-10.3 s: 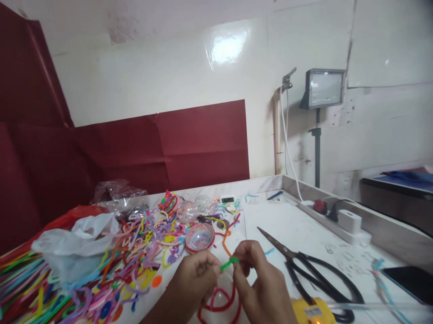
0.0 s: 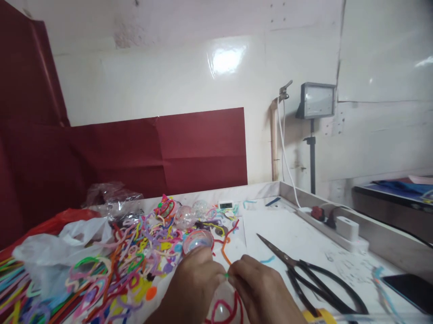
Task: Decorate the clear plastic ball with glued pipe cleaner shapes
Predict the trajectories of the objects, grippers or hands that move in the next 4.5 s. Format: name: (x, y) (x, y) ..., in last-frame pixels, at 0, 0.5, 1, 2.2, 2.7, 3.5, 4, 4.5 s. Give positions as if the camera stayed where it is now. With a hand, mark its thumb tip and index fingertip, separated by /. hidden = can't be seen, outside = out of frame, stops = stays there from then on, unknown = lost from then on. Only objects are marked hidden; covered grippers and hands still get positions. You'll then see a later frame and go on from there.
left hand: (220, 269)/(222, 287) (221, 270)/(223, 276) (222, 275)/(224, 282) (222, 274)/(222, 288) (223, 270)/(220, 283) (221, 277)/(222, 294) (223, 275)/(224, 289) (220, 271)/(222, 288)
right hand: (233, 274)/(232, 291) (227, 268)/(226, 278) (227, 272)/(233, 284) (236, 280)/(241, 297) unknown

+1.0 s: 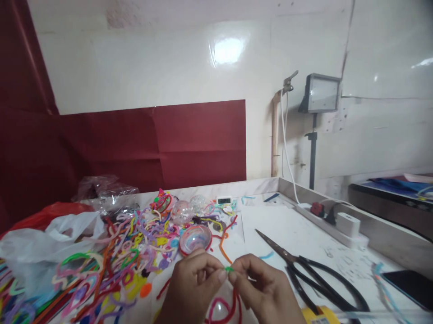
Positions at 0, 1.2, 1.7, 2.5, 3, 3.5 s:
short green pipe cleaner: (229, 269) (231, 277) (230, 271) (231, 280) (231, 278) (227, 275)
left hand: (221, 273)/(223, 280) (221, 272)/(221, 286) (223, 267)/(219, 282) (220, 275)/(221, 292) (222, 273)/(223, 288) (219, 269)/(221, 286)
right hand: (227, 270)/(233, 282) (236, 278)/(241, 296) unknown

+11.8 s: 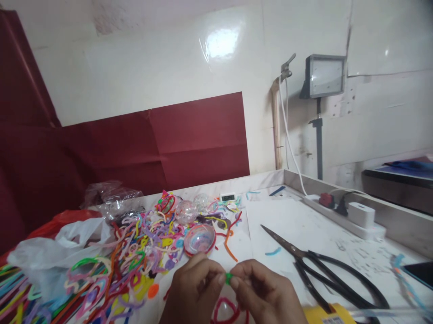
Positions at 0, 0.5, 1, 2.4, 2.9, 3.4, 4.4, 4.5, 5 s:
left hand: (220, 272)/(223, 287) (219, 274)/(221, 291) (220, 275)/(225, 284) (221, 274)/(224, 291) (221, 271)/(225, 281) (224, 273)/(222, 283) (227, 273)/(228, 275) (228, 274)/(227, 276) (225, 276)/(220, 285)

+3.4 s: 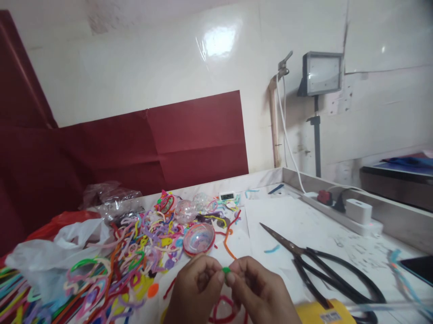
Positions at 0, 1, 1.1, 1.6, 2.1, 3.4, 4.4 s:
left hand: (223, 271)/(221, 281) (225, 271)/(227, 274) (227, 272)/(226, 274) (224, 274)/(219, 283) (224, 279)/(224, 285) (229, 271)/(222, 273) (221, 270)/(228, 274)

